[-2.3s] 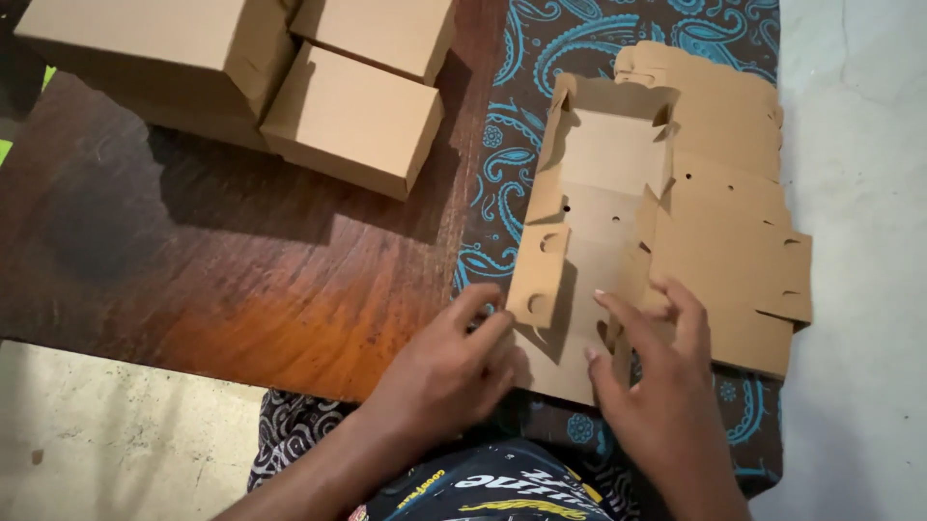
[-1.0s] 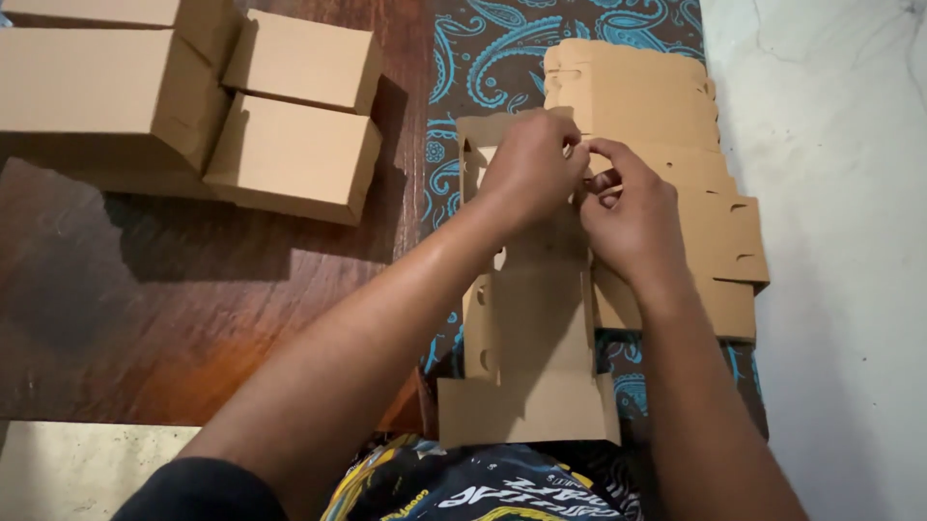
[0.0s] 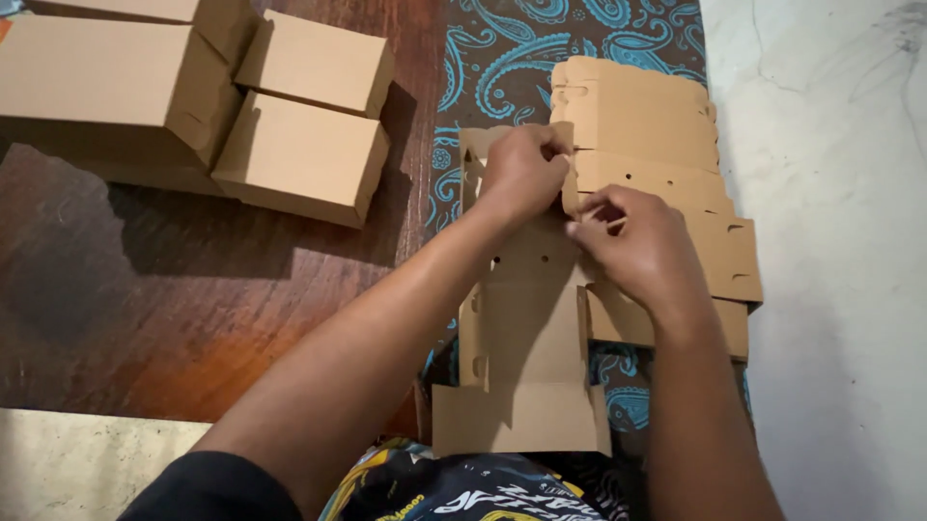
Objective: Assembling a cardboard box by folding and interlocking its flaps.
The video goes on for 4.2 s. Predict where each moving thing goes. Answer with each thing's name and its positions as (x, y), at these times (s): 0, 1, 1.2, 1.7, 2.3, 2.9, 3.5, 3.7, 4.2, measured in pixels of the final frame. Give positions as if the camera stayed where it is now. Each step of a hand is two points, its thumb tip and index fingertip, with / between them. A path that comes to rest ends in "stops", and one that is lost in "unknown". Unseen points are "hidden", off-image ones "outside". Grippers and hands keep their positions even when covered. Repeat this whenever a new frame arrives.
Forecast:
brown cardboard clamshell box: (524, 282) (533, 286) (533, 287) (530, 292) (525, 297) (527, 296) (542, 285) (541, 286) (555, 280)
left hand: (561, 158)/(565, 154) (569, 128)/(572, 85) (574, 112)/(586, 110) (587, 156)/(583, 151) (587, 176)/(591, 156) (608, 186)/(604, 162) (517, 178)/(528, 116) (489, 155)/(494, 94) (520, 144)/(526, 152)
right hand: (578, 232)/(578, 213) (617, 196)/(596, 164) (610, 172)/(606, 150) (609, 171)/(614, 147) (602, 170)/(614, 152) (611, 163)/(620, 150) (664, 177)/(652, 144) (670, 184)/(655, 153) (730, 185)/(754, 174)

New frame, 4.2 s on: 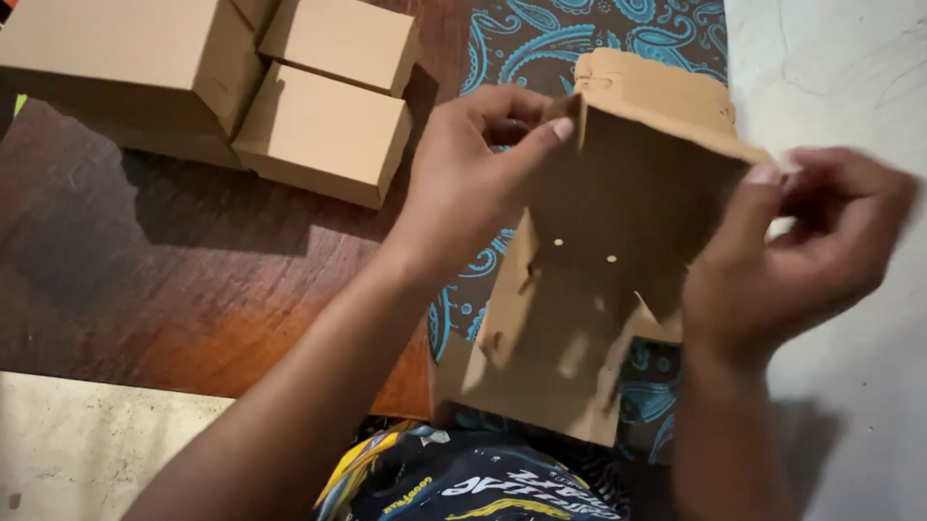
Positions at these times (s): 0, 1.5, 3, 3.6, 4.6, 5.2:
brown cardboard clamshell box: (587, 268) (577, 272) (597, 268) (570, 278) (595, 277) (591, 272)
left hand: (562, 128)/(565, 136) (591, 145)/(586, 160) (659, 240)/(653, 204) (608, 240)/(624, 227) (648, 303)/(656, 292) (655, 317)/(665, 297)
right hand: (771, 179)/(799, 168) (618, 170)/(615, 157) (799, 324)/(808, 295) (649, 337)/(650, 267) (649, 313)/(653, 275) (640, 314)/(653, 275)

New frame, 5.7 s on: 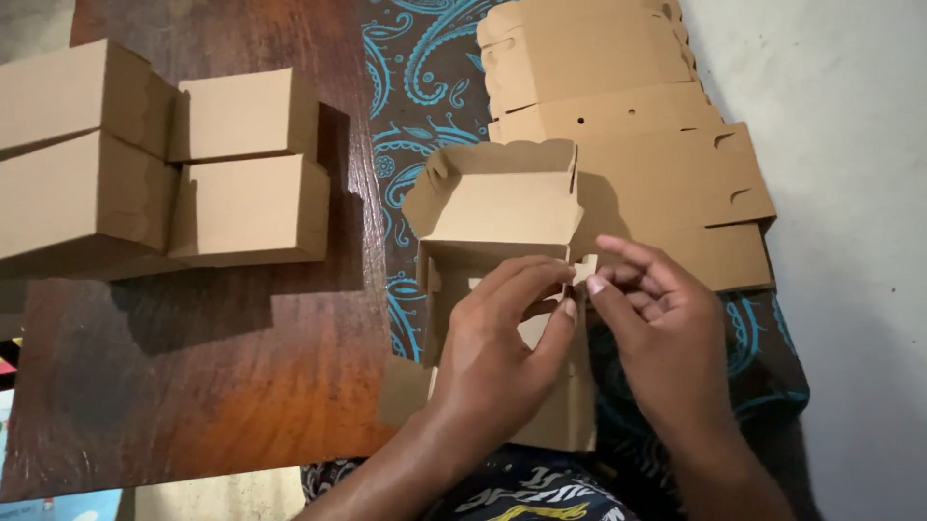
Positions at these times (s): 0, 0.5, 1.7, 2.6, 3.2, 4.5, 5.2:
brown cardboard clamshell box: (500, 268) (496, 266) (514, 291) (496, 294) (503, 293) (496, 292) (490, 283)
left hand: (566, 301)/(574, 278) (551, 307)/(563, 273) (426, 306)/(429, 271) (405, 308)/(419, 290) (398, 312)/(386, 274) (403, 298)/(395, 282) (404, 291)/(400, 280)
right hand: (593, 282)/(595, 240) (562, 278)/(572, 253) (435, 364)/(409, 282) (440, 356)/(417, 271) (478, 309)/(479, 232) (417, 350)/(419, 290) (422, 336)/(418, 283)

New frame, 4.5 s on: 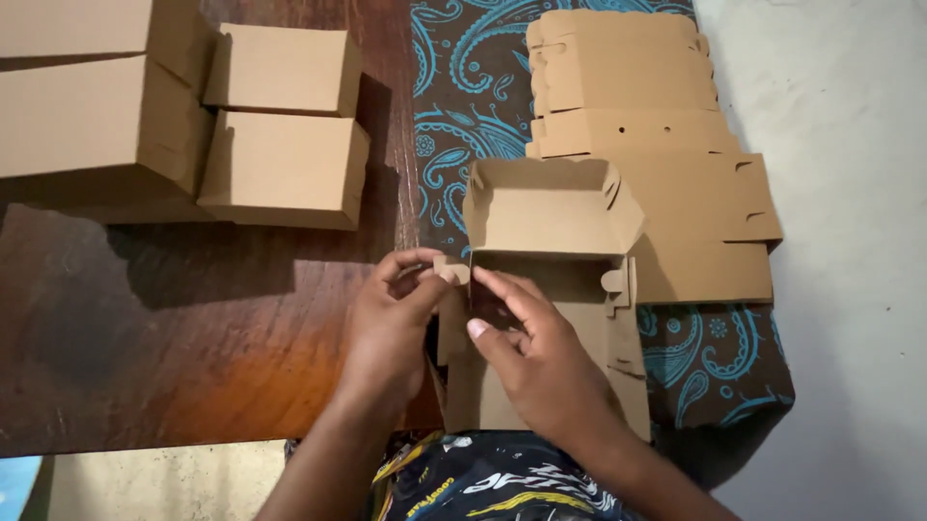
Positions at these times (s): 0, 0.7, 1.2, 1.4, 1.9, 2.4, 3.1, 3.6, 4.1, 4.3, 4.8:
brown cardboard clamshell box: (547, 275) (545, 266) (541, 259) (539, 258) (529, 251) (527, 255) (524, 265) (520, 259) (528, 254) stops
left hand: (449, 274)/(439, 257) (455, 265)/(447, 256) (455, 264)/(446, 256) (456, 258)/(448, 254) (452, 255)/(456, 248) (447, 271)/(443, 265) (620, 458)/(625, 379) (619, 417)/(602, 349) (611, 363)/(594, 335) (601, 351)/(599, 333) (599, 361)/(601, 327)
right hand: (476, 322)/(472, 266) (479, 309)/(471, 259) (476, 312)/(465, 257) (475, 316)/(463, 259) (467, 325)/(468, 255) (460, 340)/(451, 301) (604, 332)/(608, 302) (622, 320)/(619, 288) (613, 327)/(616, 300) (613, 324)/(619, 302) (621, 328)/(617, 314)

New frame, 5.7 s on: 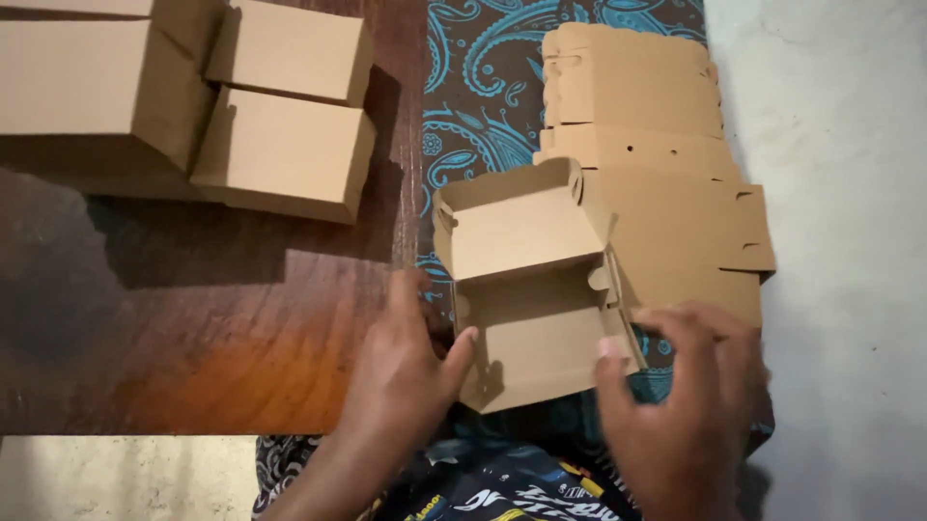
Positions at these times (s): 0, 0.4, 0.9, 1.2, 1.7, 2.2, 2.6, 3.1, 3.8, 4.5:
brown cardboard clamshell box: (530, 282) (532, 280) (528, 275) (536, 270) (541, 257) (544, 255) (548, 257) (555, 264) (542, 271) (548, 250)
left hand: (470, 333)/(434, 293) (461, 345)/(449, 347) (454, 322)/(450, 333) (465, 336)/(448, 330) (457, 322)/(448, 321) (474, 329)/(458, 330) (456, 323)/(461, 329) (470, 318)/(465, 341) (479, 302)/(435, 305) (482, 220)/(457, 206)
right hand: (618, 343)/(643, 319) (473, 409)/(480, 401) (470, 401)/(490, 420) (492, 373)/(500, 339) (491, 349)/(469, 322) (475, 349)/(473, 323) (477, 350)/(473, 324) (472, 343)/(462, 329) (615, 277)/(604, 269) (630, 235)/(638, 233)

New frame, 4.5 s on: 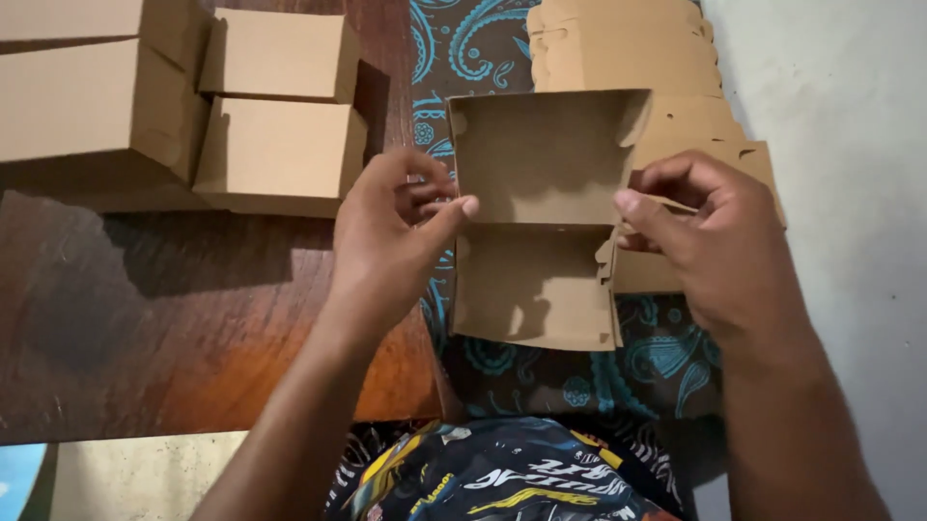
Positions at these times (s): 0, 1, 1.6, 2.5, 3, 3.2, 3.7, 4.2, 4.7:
brown cardboard clamshell box: (540, 224) (534, 314) (525, 306) (522, 309) (528, 305) (526, 306) (503, 243) (358, 111) (261, 21)
left hand: (472, 200)/(446, 188) (448, 338)/(470, 282) (442, 331)/(460, 270) (481, 365)/(467, 292) (512, 333)/(485, 245) (506, 331)/(480, 241) (523, 307)/(559, 266) unknown
right hand: (622, 201)/(630, 199) (620, 379)/(611, 301) (607, 382)/(608, 310) (590, 383)/(589, 329) (553, 345)/(557, 272) (553, 392)/(555, 281) (564, 323)/(565, 205) (701, 282)/(779, 180) (681, 316)/(685, 241)

